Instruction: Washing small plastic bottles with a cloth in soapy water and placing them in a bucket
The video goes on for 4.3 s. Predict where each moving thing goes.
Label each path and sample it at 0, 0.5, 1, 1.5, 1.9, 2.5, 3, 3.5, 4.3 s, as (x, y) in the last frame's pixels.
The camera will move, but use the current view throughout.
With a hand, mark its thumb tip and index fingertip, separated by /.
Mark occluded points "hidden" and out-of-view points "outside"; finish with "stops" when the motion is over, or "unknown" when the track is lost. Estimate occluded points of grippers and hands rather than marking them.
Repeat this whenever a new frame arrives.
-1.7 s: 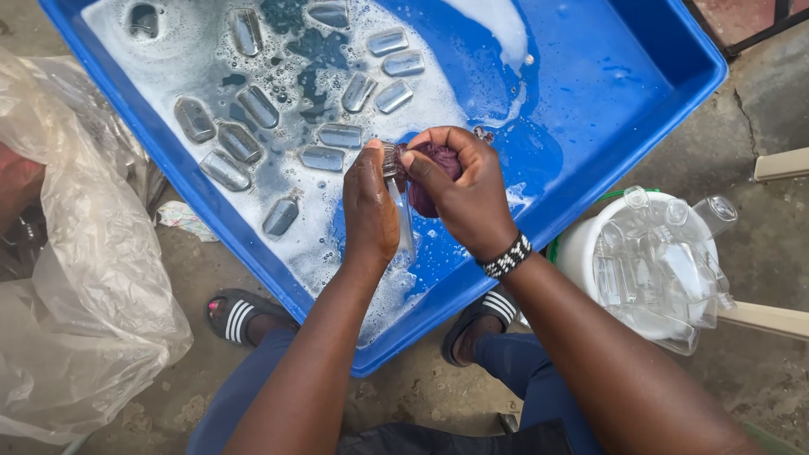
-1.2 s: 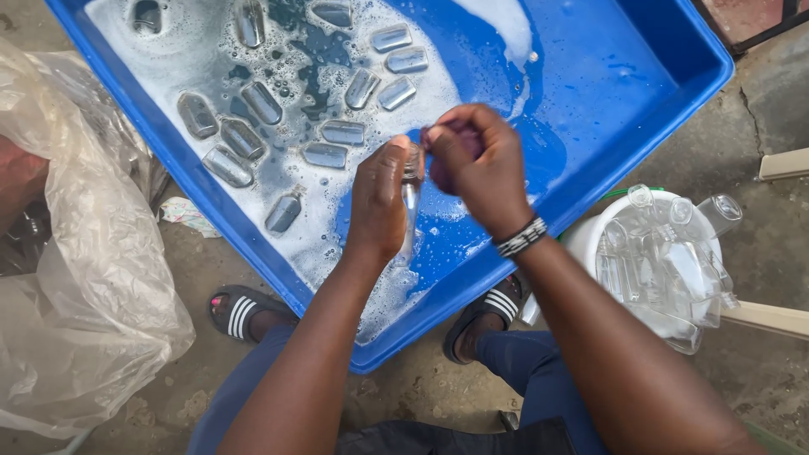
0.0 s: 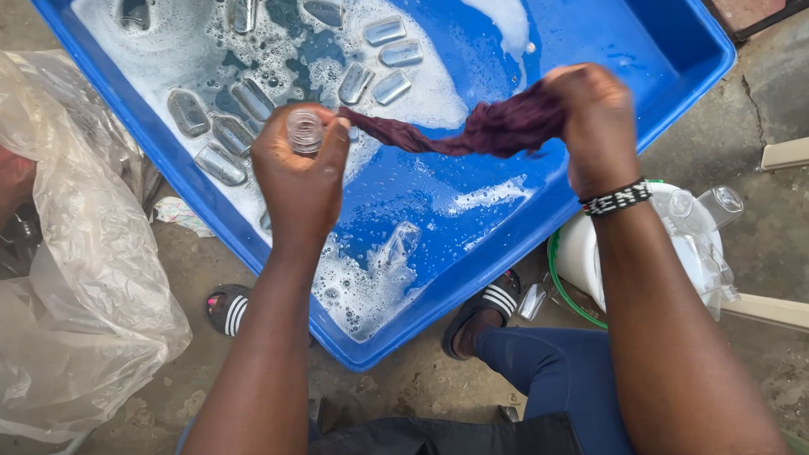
clear plastic bottle: (303, 134) (359, 156) (318, 159) (368, 162) (312, 198) (372, 129) (307, 107) (298, 96) (370, 110)
maroon cloth: (487, 128) (381, 209) (388, 170) (419, 169) (388, 213) (429, 186) (395, 223) (393, 237) (445, 151)
left hand: (339, 118)/(335, 123) (389, 141)/(390, 142) (328, 104)/(328, 114) (384, 169)/(386, 154) (388, 179)/(385, 180) (399, 142)/(344, 110) (322, 101)/(334, 97) (321, 99)/(334, 84) (318, 106)/(379, 82)
right hand: (550, 81)/(549, 83) (444, 139)/(431, 137) (420, 201)/(417, 188) (428, 153)/(432, 130) (382, 200)/(369, 175) (441, 128)/(432, 112) (381, 198)/(369, 162) (375, 186)/(363, 172) (462, 105)/(433, 99)

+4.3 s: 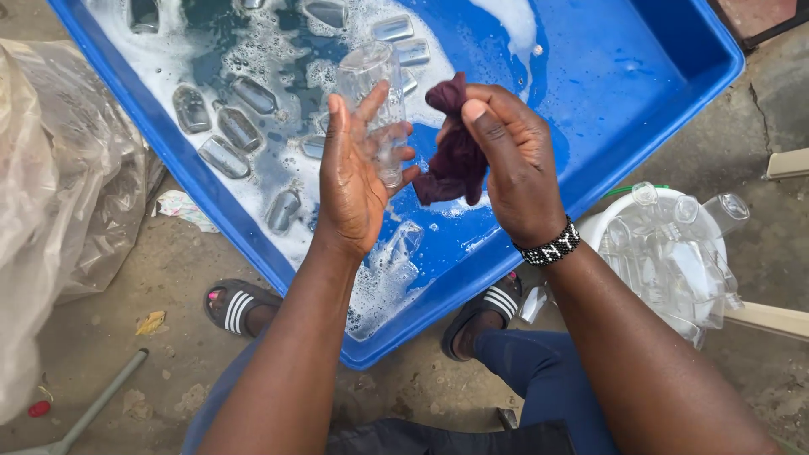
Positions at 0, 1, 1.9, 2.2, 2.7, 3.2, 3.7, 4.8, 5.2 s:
clear plastic bottle: (378, 109) (363, 100) (317, 98) (292, 107) (319, 113) (383, 189) hidden hidden hidden
maroon cloth: (453, 152) (409, 175) (426, 164) (405, 190) (416, 194) (419, 172) stops
left hand: (327, 103)/(387, 81) (321, 121)/(404, 127) (258, 115)/(365, 94) (242, 113)/(333, 97) (303, 101)/(330, 93) (406, 213)/(368, 176) (359, 178)/(341, 155) (366, 193)/(322, 151) (315, 156)/(286, 138)
right hand: (472, 106)/(442, 99) (394, 147)/(403, 141) (436, 129)/(436, 119) (395, 165)/(387, 147) (419, 155)/(419, 149) (390, 213)/(365, 165) (354, 267)/(351, 243) (323, 224)/(324, 206) (345, 176)/(350, 159)

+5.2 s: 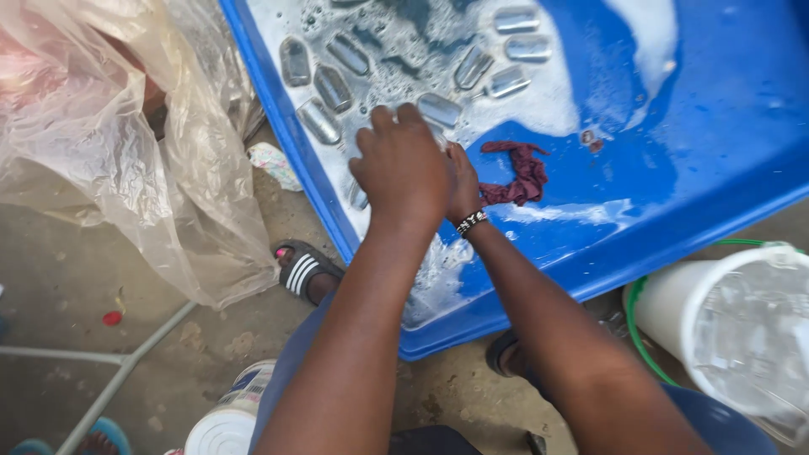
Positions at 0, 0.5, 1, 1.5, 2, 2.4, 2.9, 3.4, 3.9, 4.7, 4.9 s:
clear plastic bottle: hidden (593, 121) (544, 147) (578, 103) (567, 133) (574, 104) (552, 113) (557, 100) (550, 100) (511, 105) (486, 105)
left hand: (434, 147)/(409, 122) (483, 84)/(469, 132) (522, 109)/(495, 125) (459, 100)/(470, 125) (453, 108)/(474, 130) (456, 108)/(481, 128) (459, 110)/(489, 128) (453, 108)/(490, 126) (453, 109)/(489, 128) (564, 131)/(512, 87) (510, 116)/(463, 99)
right hand: (432, 167)/(441, 151) (569, 151)/(608, 109) (625, 119)/(596, 139) (650, 105)/(642, 117) (620, 126)/(619, 133) (651, 111)/(629, 122) (620, 113)/(607, 125) (627, 106)/(620, 120) (607, 108)/(600, 123) (553, 134)/(527, 143) (584, 121)/(567, 131)

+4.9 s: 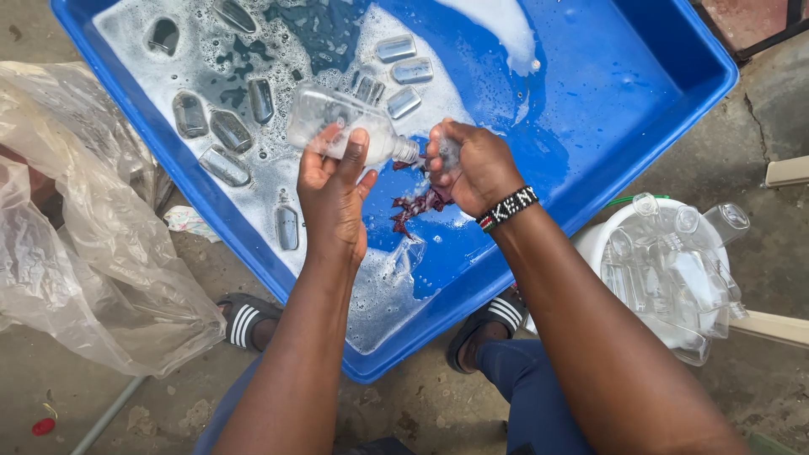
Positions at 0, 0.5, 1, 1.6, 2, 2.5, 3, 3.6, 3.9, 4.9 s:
clear plastic bottle: (349, 128) (383, 142) (424, 178) hidden hidden hidden (347, 140) (430, 167) (435, 132) (451, 142)
left hand: (364, 134)/(335, 125) (408, 154)/(375, 134) (376, 191)/(407, 161) (335, 203)/(328, 173) (341, 210)/(330, 183) (328, 203)/(315, 178) (311, 166)/(291, 153) (367, 143)/(386, 176) (377, 138)/(391, 166) (357, 150)/(374, 172)
right hand: (445, 124)/(433, 135) (456, 111)/(445, 107) (427, 155)/(429, 148) (345, 266)/(344, 254) (343, 264)/(343, 246) (325, 235)/(327, 211) (359, 153)/(364, 121) (445, 174)/(460, 144) (450, 143)/(483, 85) (479, 117)/(486, 116)

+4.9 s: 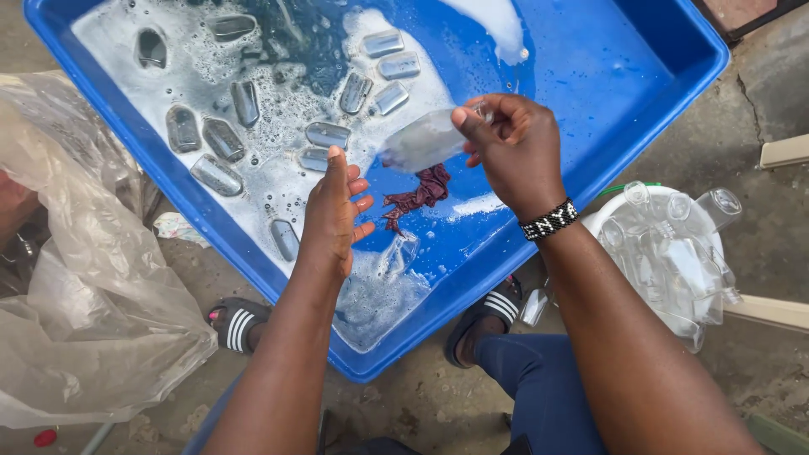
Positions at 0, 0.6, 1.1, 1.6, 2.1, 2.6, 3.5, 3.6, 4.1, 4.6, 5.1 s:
clear plastic bottle: (430, 139) (413, 126) (371, 132) (379, 129) (368, 158) (394, 156) (407, 149) (404, 147) (383, 142) (364, 137) (367, 135)
left hand: (333, 151)/(355, 171) (330, 147)/(358, 168) (323, 125)/(335, 121) (387, 138)/(356, 103) (384, 168)/(364, 140) (406, 171)/(391, 134) (375, 163)/(377, 122) (380, 155)/(360, 119) (366, 140)/(340, 111) (346, 136)/(317, 112) (367, 143)/(333, 114)
right hand: (456, 112)/(464, 111) (464, 104)/(463, 106) (427, 131)/(416, 147) (429, 129)/(415, 142) (404, 122)/(379, 112) (382, 158)/(399, 124) (421, 148)/(429, 121) (416, 147)/(422, 114) (404, 131)/(391, 154) (402, 147)/(383, 147) (382, 164)/(380, 150)

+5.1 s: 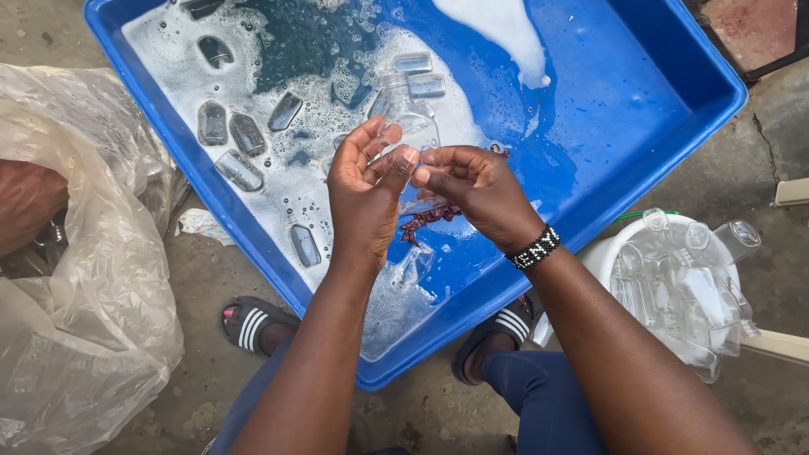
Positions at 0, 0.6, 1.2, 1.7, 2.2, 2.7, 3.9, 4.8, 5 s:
clear plastic bottle: (410, 143) (377, 149) (369, 144) (408, 195) (409, 163) (438, 172) (393, 147) (399, 159) (396, 160)
maroon cloth: (431, 215) (431, 215) (417, 166) (357, 137) (437, 196) (531, 124) (444, 154) (467, 151) (445, 167)
left hand: (411, 150)/(379, 121) (377, 134)/(335, 131) (361, 133)/(337, 132) (403, 177)/(381, 181) (428, 155)/(411, 152) (411, 139)/(448, 133) (361, 131)/(389, 131) (366, 145)/(392, 136) (373, 136)/(394, 122)
right hand: (423, 171)/(419, 158) (474, 169)/(472, 157) (441, 145)/(445, 149) (505, 56)/(530, 50) (418, 160)/(430, 152) (475, 116)/(465, 129) (405, 169)/(426, 139) (417, 139)/(420, 124) (413, 155)/(416, 141)

